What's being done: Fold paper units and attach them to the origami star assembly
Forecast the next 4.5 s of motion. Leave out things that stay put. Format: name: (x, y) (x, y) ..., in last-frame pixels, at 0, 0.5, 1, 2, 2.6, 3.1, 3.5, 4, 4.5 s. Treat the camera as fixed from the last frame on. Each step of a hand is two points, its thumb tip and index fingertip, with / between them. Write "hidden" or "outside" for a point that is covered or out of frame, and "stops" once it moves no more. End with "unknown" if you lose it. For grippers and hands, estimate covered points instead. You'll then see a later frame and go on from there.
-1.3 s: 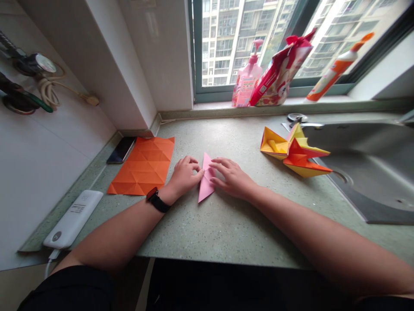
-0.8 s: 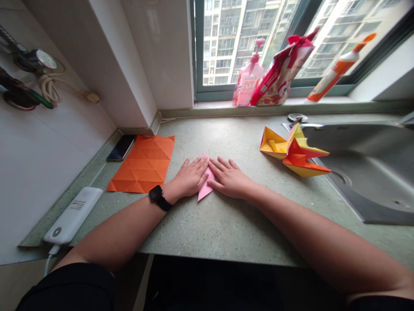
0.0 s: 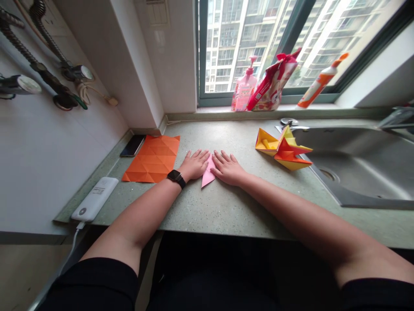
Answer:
pink folded paper unit: (208, 173) (209, 170) (210, 172) (207, 170) (208, 168) (208, 165) (212, 164) (209, 164) (213, 164)
left hand: (207, 163)/(211, 154) (207, 163)/(211, 154) (209, 163)/(213, 155) (204, 147)/(205, 140) (198, 157)/(202, 157) (210, 164)/(216, 159) (204, 162)/(209, 159) (201, 168)/(210, 167) (204, 159)/(205, 161)
right hand: (210, 169)/(210, 157) (207, 194)/(202, 179) (215, 172)/(212, 161) (206, 170)/(212, 157) (215, 160)/(213, 153) (213, 162)/(212, 152) (218, 165)/(216, 150) (219, 165)/(214, 164) (215, 163)/(214, 163)

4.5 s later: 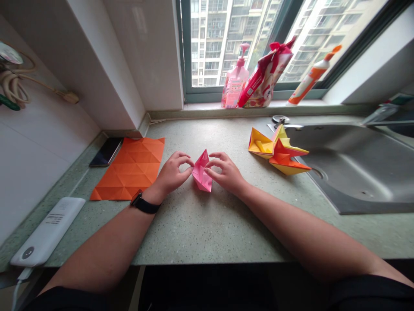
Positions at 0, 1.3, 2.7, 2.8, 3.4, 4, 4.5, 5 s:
pink folded paper unit: (202, 172) (318, 106) (300, 145) (300, 146) (302, 148) (300, 148) stops
left hand: (192, 167)/(194, 169) (198, 168)/(196, 168) (271, 166)/(269, 169) stops
right hand: (205, 170)/(204, 170) (310, 110)/(302, 115) (300, 147)/(296, 149) (301, 147)/(297, 149) (303, 148)/(299, 150) stops

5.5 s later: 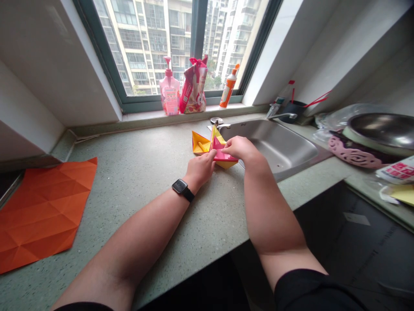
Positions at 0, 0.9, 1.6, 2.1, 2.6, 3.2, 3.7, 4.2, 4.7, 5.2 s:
orange creased paper sheet: (49, 209) (49, 209) (49, 209) (49, 209) (57, 205) (61, 202) (90, 201) (150, 195) (153, 183) (150, 182)
left hand: (214, 163)/(214, 158) (211, 164)/(211, 167) (212, 136)/(205, 157) (98, 188)/(105, 182) (69, 217)/(74, 197) (38, 212)/(39, 201) (72, 219)/(76, 207) (156, 211)/(153, 196) (168, 222)/(177, 206) (174, 236)/(184, 211)
right hand: (224, 154)/(225, 156) (220, 156)/(223, 158) (216, 125)/(209, 131) (155, 190)/(148, 187) (158, 188)/(150, 184) (157, 187)/(150, 183) (158, 186)/(151, 183) (160, 187)/(155, 180) (164, 174)/(158, 170) (160, 178)/(153, 179)

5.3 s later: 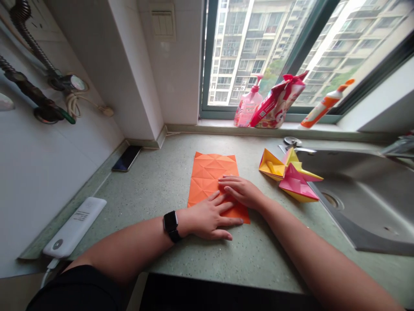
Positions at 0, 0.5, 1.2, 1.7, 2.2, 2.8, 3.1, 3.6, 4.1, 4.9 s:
left hand: (232, 241)/(243, 222) (234, 242)/(244, 221) (233, 239)/(243, 222) (232, 237)/(243, 222) (229, 214)/(239, 202) (223, 219)/(232, 207) (233, 269)/(249, 263) (202, 226)/(204, 204) (196, 215)/(195, 210) (193, 195)/(191, 198)
right hand: (224, 187)/(216, 186) (206, 188)/(199, 171) (214, 153)/(215, 142) (216, 162)/(220, 152) (226, 177)/(221, 171) (226, 174)/(219, 170) (225, 174)/(218, 169) (223, 177)/(219, 170) (224, 179)/(220, 171) (225, 181)/(220, 172)

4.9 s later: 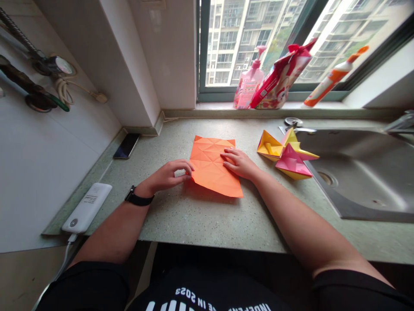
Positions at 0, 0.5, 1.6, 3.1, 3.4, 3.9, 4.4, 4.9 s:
left hand: (192, 178)/(191, 180) (185, 161)/(182, 162) (200, 170)/(204, 162) (214, 172)/(214, 158) (214, 172)/(213, 159) (215, 172)/(213, 159) (216, 172)/(214, 159) (197, 173)/(195, 155)
right hand: (223, 165)/(219, 157) (243, 154)/(222, 168) (232, 157)/(229, 156) (215, 175)/(214, 158) (230, 175)/(228, 153) (245, 158)/(233, 150) (220, 171)/(217, 160) (234, 175)/(230, 155)

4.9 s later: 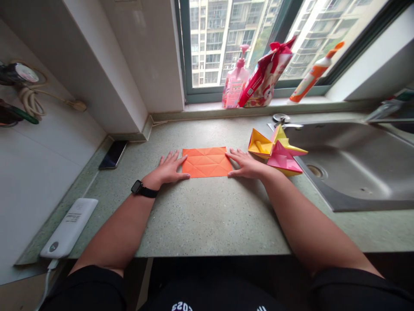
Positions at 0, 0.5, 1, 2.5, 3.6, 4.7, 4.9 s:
left hand: (189, 177)/(187, 158) (180, 172)/(181, 155) (208, 180)/(208, 170) (187, 169)/(194, 170) (197, 168)/(195, 160) (197, 171)/(204, 166) (199, 172)/(205, 167)
right hand: (227, 175)/(222, 155) (236, 159)/(225, 148) (224, 166)/(214, 161) (223, 169)/(214, 166) (224, 165)/(226, 139) (220, 165)/(215, 161) (218, 168)/(212, 164)

